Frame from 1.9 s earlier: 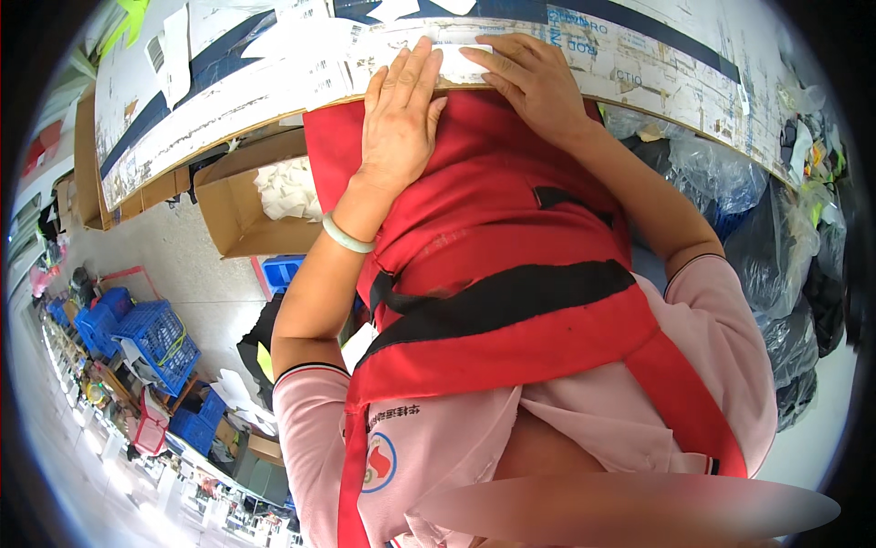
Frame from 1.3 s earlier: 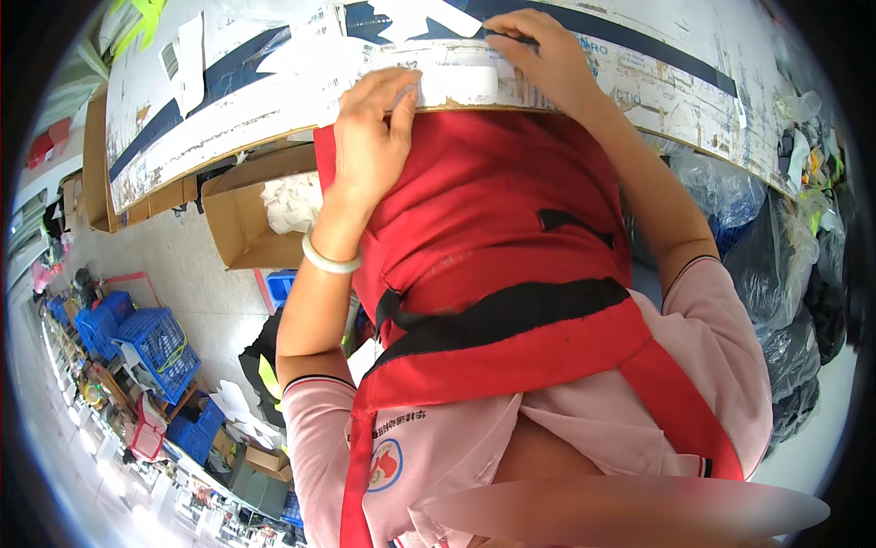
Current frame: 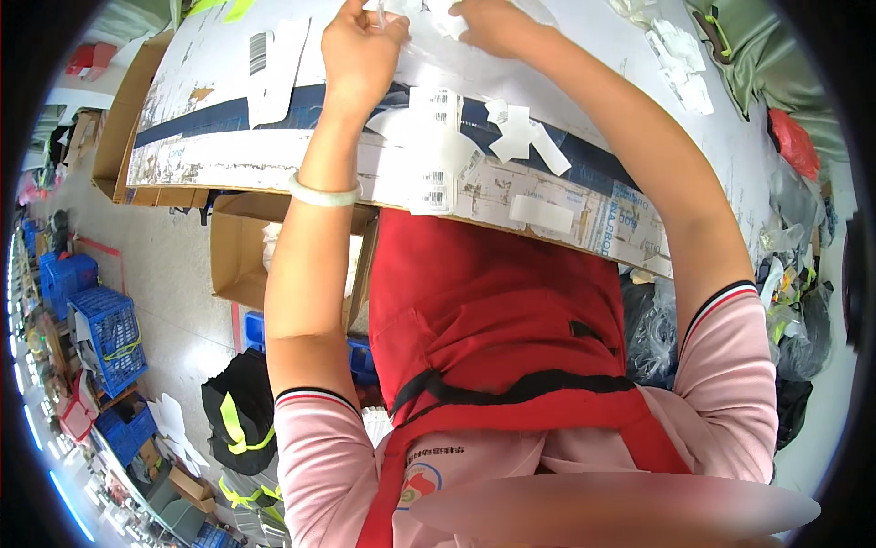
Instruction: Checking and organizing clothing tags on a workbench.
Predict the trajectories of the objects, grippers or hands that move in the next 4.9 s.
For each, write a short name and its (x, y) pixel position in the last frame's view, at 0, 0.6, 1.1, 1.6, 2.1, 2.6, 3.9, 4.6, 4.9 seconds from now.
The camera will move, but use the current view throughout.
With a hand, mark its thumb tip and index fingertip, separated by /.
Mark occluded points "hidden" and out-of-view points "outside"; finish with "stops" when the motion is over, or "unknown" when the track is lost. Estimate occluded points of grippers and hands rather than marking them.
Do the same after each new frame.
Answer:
clear plastic bag of tags: (458, 34) (460, 38) (468, 34) (482, 39) (448, 42) (539, 87) hidden hidden hidden
small bunch of white clothing tags: (443, 16) (452, 16) (445, 17) (450, 22) (471, 39) (540, 165) (549, 275) (497, 253) (482, 204)
left hand: (397, 22)/outside (413, 13)/outside (402, 19)/outside (422, 21)/outside (408, 37)/(398, 18) (520, 175)/(519, 160) (557, 290)/(564, 287) (513, 257)/(519, 263) (506, 217)/(500, 217)
right hand: (465, 27)/(461, 24) (466, 8)/(463, 2) (455, 22)/(452, 4) (455, 21)/(467, 10) (470, 38)/(470, 44) (573, 163)/(545, 168) (554, 270)/(547, 265) (538, 231)/(552, 187) (553, 230)/(561, 184)

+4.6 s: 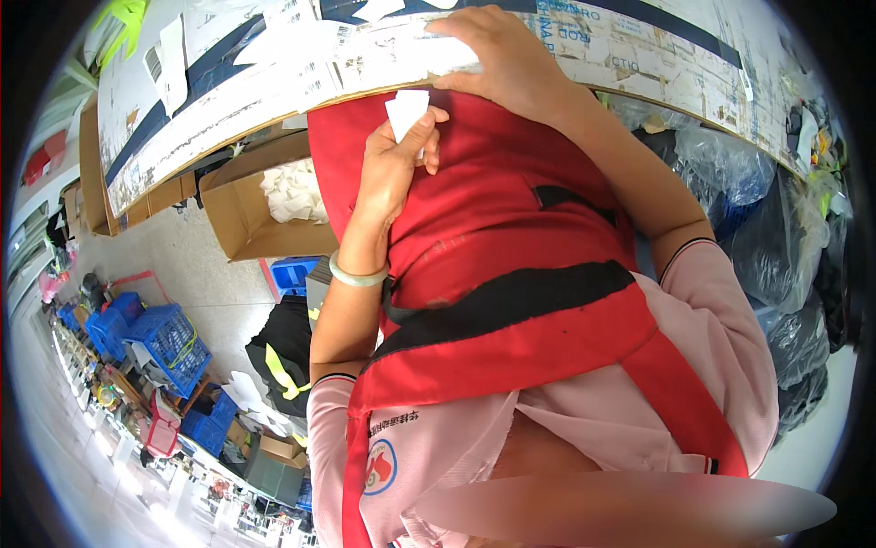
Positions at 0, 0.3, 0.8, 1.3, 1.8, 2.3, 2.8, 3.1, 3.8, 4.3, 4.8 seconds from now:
small bunch of white clothing tags: (408, 116) (367, 74) (420, 88) (432, 108) (438, 134) (451, 139) (445, 132) (449, 131) (458, 140) (447, 127) (448, 119)
left hand: (429, 114)/(445, 120) (398, 76)/(398, 79) (446, 94)/(448, 107) (448, 122)/(457, 123) (409, 128)/(434, 105) (452, 134)/(473, 122) (454, 126)/(477, 125) (457, 127)/(477, 127) (472, 139)/(484, 147) (459, 129)/(473, 133) (462, 137)/(475, 123)
right hand: (444, 76)/(439, 24) (457, 68)/(453, 17) (444, 86)/(430, 54) (450, 105)/(439, 86) (475, 115)/(462, 109) (468, 121)/(463, 110) (480, 97)/(471, 88) (480, 107)/(473, 98) (479, 124)/(468, 109) (482, 127)/(472, 118) (496, 132)/(484, 128)

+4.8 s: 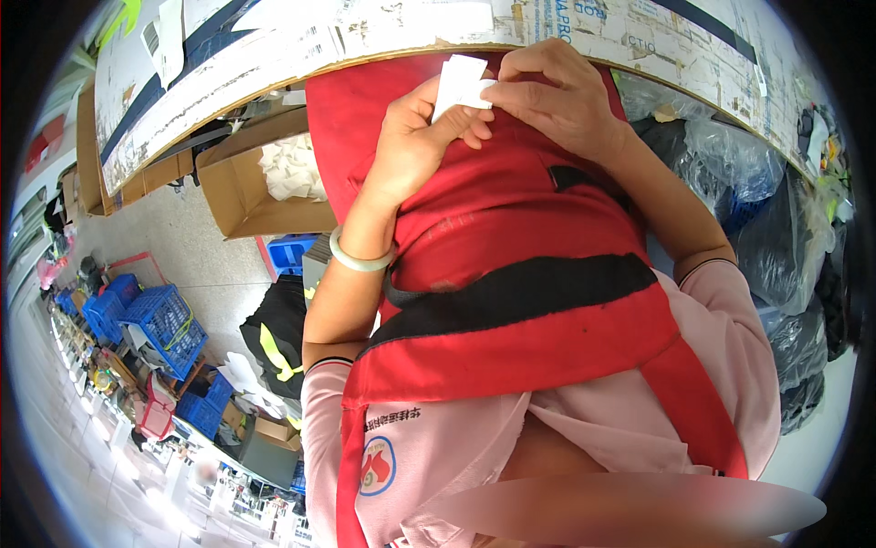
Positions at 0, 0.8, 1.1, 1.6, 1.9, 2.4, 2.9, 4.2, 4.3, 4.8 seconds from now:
small bunch of white clothing tags: (457, 86) (446, 88) (454, 94) (475, 97) (484, 100) (484, 97) (482, 95) (467, 95) stops
single white care label: (478, 95) (512, 101) (551, 38) (557, 35) (559, 35) (559, 35) (559, 35) (559, 35) (559, 35) hidden
single white care label: hidden hidden hidden hidden hidden hidden (495, 111) (548, 71) (545, 60) (562, 37)
left hand: (471, 106)/(485, 92) (459, 96)/(480, 77) (465, 97)/(482, 84) (484, 112)/(506, 94) (490, 115)/(509, 112) (488, 117)/(508, 108) (487, 117)/(507, 108) (477, 104)/(492, 90) (477, 105)/(491, 90) (474, 98)/(495, 91)
right hand: (507, 101)/(495, 96) (557, 108)/(552, 102) (586, 42)/(582, 39) (571, 43)/(574, 29) (516, 88)/(509, 73) (518, 112)/(511, 103) (521, 117)/(516, 106) (578, 87)/(573, 79) (581, 70)/(580, 57) (603, 30)/(611, 21)

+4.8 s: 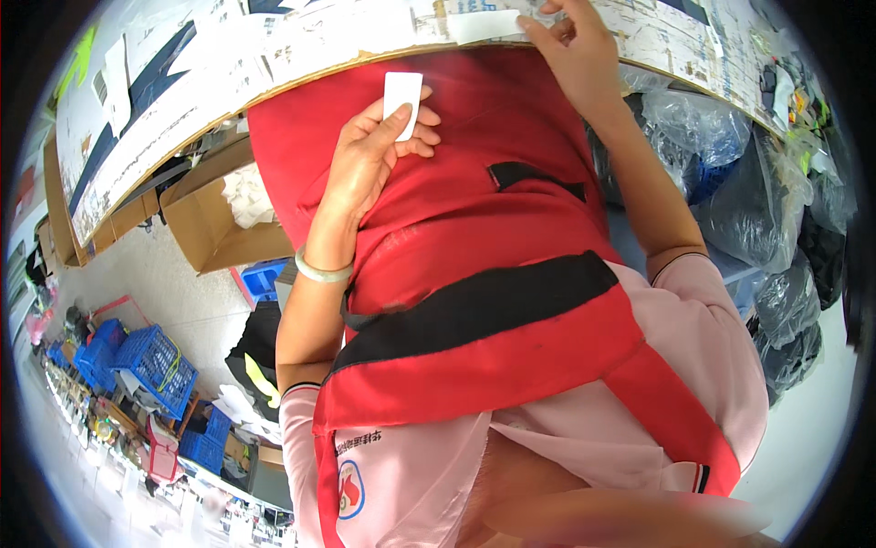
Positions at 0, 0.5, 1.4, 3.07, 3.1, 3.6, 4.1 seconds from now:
small bunch of white clothing tags: (401, 104) (416, 122) (424, 113) (422, 99) (424, 99) (417, 103) (417, 115)
left hand: (404, 105)/(427, 93) (411, 110)/(437, 101) (413, 115)/(420, 107) (395, 103)/(412, 91) (400, 105)/(417, 91) (407, 110)/(418, 99) (396, 117)/(404, 100)
right hand: (533, 11)/(541, 1) (443, 106)/(434, 94) (439, 83)/(433, 93) (436, 74)/(428, 77) (438, 72)/(429, 73) (441, 74)/(427, 74) (448, 133)/(433, 108)

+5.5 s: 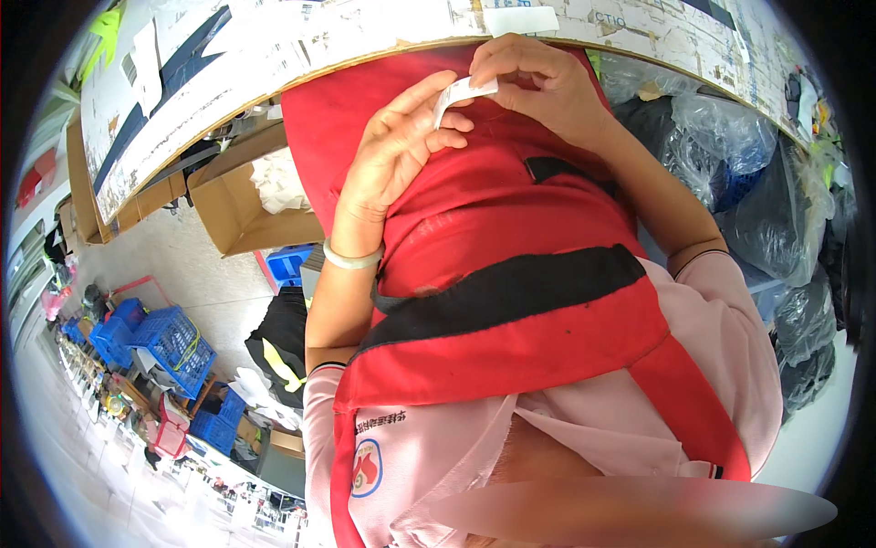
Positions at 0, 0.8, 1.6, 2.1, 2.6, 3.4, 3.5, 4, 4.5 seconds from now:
small bunch of white clothing tags: (460, 95) (462, 107) (446, 101) (428, 102) (421, 103) (442, 93) stops
left hand: (430, 108)/(450, 77) (449, 108)/(461, 96) (431, 82)/(456, 81) (423, 87)/(449, 93) (418, 92)/(434, 98) (442, 96)/(461, 93) (440, 94)/(457, 91) (441, 92)/(465, 93) (450, 102)/(462, 93)
right hand: (495, 93)/(480, 83) (481, 83)/(468, 85) (486, 64)/(469, 69) (457, 80)/(444, 86) (444, 82)/(439, 74) (464, 71)/(463, 76) (460, 83)/(461, 87) (462, 83)/(460, 86) (464, 77)/(453, 80)

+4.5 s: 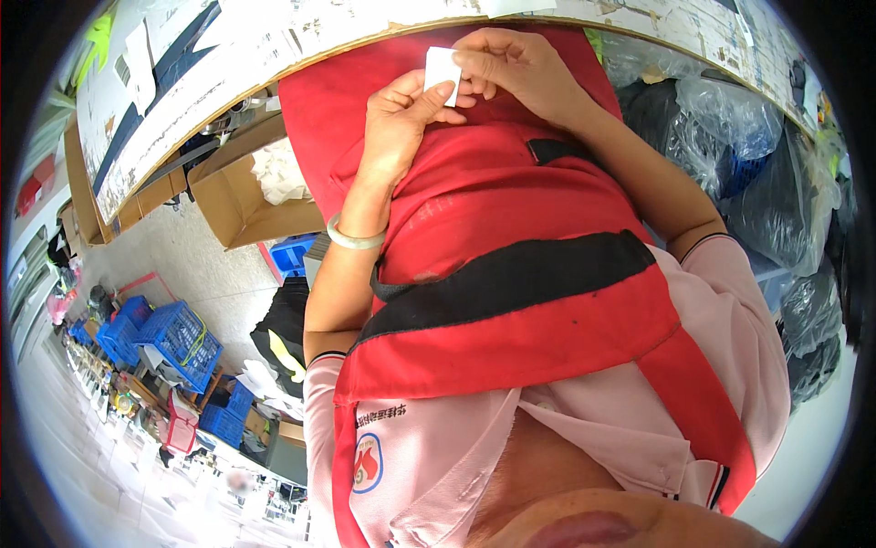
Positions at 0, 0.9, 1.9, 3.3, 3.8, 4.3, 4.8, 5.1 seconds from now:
small bunch of white clothing tags: (442, 74) (444, 84) (442, 91) (441, 93) (441, 88) (438, 78) (435, 96) (437, 97)
left hand: (448, 84)/(461, 75) (442, 93)/(452, 78) (436, 96)/(447, 78) (436, 98)/(445, 77) (435, 96)/(442, 74) (437, 91)/(442, 72) (425, 90)/(438, 74) (423, 92)/(439, 74)
right hand: (461, 58)/(450, 62) (465, 75)/(454, 88) (462, 78)/(454, 91) (466, 74)/(459, 88) (462, 70)/(454, 83) (466, 65)/(453, 73) (467, 97)/(455, 93) (468, 100)/(458, 96)

